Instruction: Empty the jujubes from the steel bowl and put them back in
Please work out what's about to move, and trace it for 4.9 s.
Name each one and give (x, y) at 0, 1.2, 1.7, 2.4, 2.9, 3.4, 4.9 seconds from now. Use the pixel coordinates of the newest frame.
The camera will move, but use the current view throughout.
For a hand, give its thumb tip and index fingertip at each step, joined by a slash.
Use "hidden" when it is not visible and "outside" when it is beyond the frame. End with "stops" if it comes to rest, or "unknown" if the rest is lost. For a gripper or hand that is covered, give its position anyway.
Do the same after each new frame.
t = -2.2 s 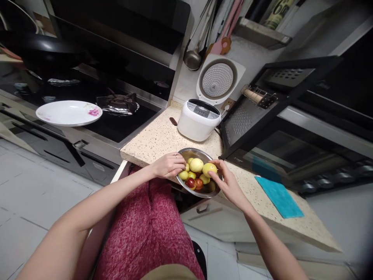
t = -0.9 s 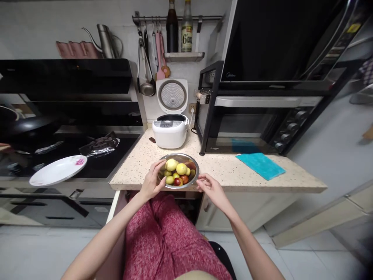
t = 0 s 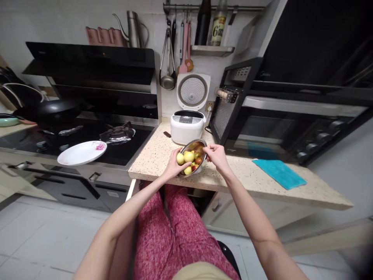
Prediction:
steel bowl: (193, 157) (201, 151) (206, 148) (212, 149) (217, 161) (214, 178) (206, 190)
left hand: (192, 164)/(183, 148) (190, 166)/(183, 147) (190, 166)/(181, 145) (189, 170)/(182, 146) (190, 174)/(195, 170) (192, 192)/(198, 174) (190, 207)/(187, 193)
right hand: (203, 149)/(208, 155) (210, 137)/(213, 143) (212, 134)/(214, 139) (219, 135)/(222, 140) (232, 149)/(241, 156) (227, 167)/(232, 172) (199, 161)/(194, 158)

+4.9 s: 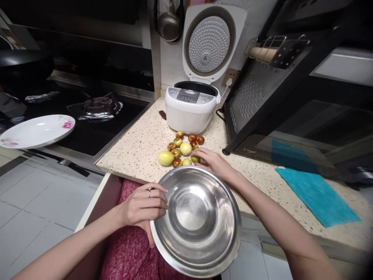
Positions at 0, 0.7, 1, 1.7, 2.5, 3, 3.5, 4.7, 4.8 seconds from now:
steel bowl: (196, 220) (198, 218) (197, 217) (198, 214) (198, 213) (198, 213) (199, 211) stops
green jujube: (195, 159) (191, 191) (191, 192) (182, 206) stops
dark red and green jujube: hidden hidden hidden hidden (201, 151) (191, 184) (190, 186) (185, 188) (185, 188)
round reddish-brown jujube: (200, 140) (200, 140) (200, 140) (200, 140) (200, 140) (200, 140) (200, 140) (207, 146) (206, 148)
left hand: (162, 254)/(166, 217) (168, 249)/(171, 219) (165, 241)/(175, 212) (167, 235)/(170, 212) (168, 236)/(170, 213) (168, 231)/(169, 211) (165, 231)/(170, 208) (168, 231)/(170, 209) (168, 230)/(170, 210)
right hand: (196, 162)/(189, 156) (194, 197)/(180, 191) (193, 197)/(180, 192) (200, 154)/(191, 142) (200, 159)/(196, 149) (193, 195)/(185, 188) (194, 196)/(185, 187) (204, 150)/(202, 144) (203, 151)/(203, 144)

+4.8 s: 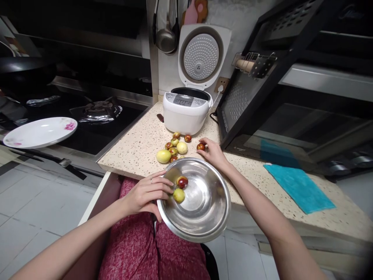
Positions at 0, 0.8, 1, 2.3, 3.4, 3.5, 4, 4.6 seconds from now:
round reddish-brown jujube: (200, 147) (194, 163) (193, 174) (191, 178) stops
red jujube with yellow patch: (188, 138) (188, 138) (188, 138) (188, 138) (199, 145) (197, 155) (192, 191) (194, 190)
right hand: (198, 150)/(198, 144) (193, 173)/(191, 159) (192, 184)/(188, 175) (193, 149)/(188, 137) (196, 152)/(194, 143) (196, 163)/(192, 152) (195, 199)/(184, 194) (194, 195)/(186, 188)

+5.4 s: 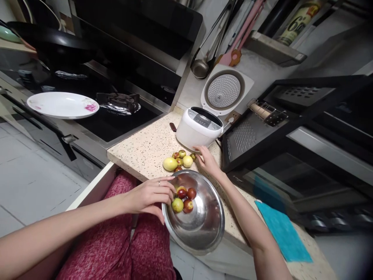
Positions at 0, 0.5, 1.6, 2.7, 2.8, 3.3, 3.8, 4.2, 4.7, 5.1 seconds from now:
steel bowl: (193, 212) (198, 206) (214, 191) stops
green jujube with brown speckles: (193, 156) (207, 165) (210, 190) (211, 186) (211, 186) (211, 186) hidden hidden hidden hidden
mottled red-yellow jujube: hidden hidden hidden hidden hidden (181, 168) (195, 190) (199, 195) (209, 192) (214, 191)
left hand: (169, 223)/(170, 208) (171, 222)/(177, 205) (181, 168)/(188, 164) (180, 184)/(186, 174) (180, 183)/(185, 174) (181, 175)/(184, 166) (195, 198)/(194, 183) (196, 200)/(196, 187) (179, 159)/(182, 155) (175, 156)/(184, 151)
right hand: (196, 156)/(190, 149) (204, 168)/(205, 162) (209, 196)/(206, 191) (207, 178)/(205, 180) (207, 177)/(205, 180) (211, 176)/(208, 176) (200, 197)/(193, 186) (201, 201)/(194, 190) (211, 199)/(206, 188) (215, 200)/(207, 189)

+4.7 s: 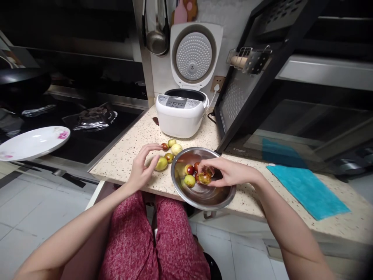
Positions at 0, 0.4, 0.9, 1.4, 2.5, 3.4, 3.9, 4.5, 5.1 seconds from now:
mottled red-yellow jujube: (204, 178) (209, 176) (211, 182) (209, 179) hidden (210, 183) stops
small red and yellow jujube: (165, 147) (164, 147) (158, 151) (161, 159) (204, 183) (200, 187) stops
left hand: (159, 155)/(163, 150) (160, 152)/(168, 144) (161, 154)/(164, 149) (166, 164)/(168, 154) (184, 207)/(193, 192) (168, 168)/(176, 156) (171, 164)/(172, 153) (171, 167)/(171, 157) (168, 163)/(166, 153)
right hand: (208, 185)/(200, 175) (211, 185)/(201, 176) (212, 191)/(207, 184) (209, 183)/(206, 178) (206, 190)/(199, 183) (197, 172)/(196, 173) (196, 171)/(196, 173) (195, 170)/(194, 171) (195, 168)/(189, 163)

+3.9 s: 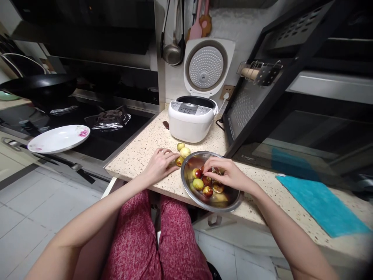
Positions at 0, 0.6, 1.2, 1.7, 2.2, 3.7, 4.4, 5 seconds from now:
yellow-green jujube: (180, 161) (179, 163) (177, 160) (196, 182) (212, 159) (208, 173) stops
small green-brown jujube: (181, 146) (181, 146) (181, 146) (181, 146) (181, 146) (181, 146) (181, 146) (193, 151)
left hand: (180, 166)/(181, 156) (180, 169)/(180, 159) (179, 165)/(177, 155) (197, 189)/(194, 175) (186, 188)/(192, 188) (182, 187)/(192, 185) stops
right hand: (205, 174)/(205, 176) (204, 173)/(203, 174) (205, 171)/(199, 166) (201, 189)/(192, 179) (214, 166)/(208, 157) (207, 178)/(200, 169) (179, 149)/(178, 147) (193, 156)/(192, 149)

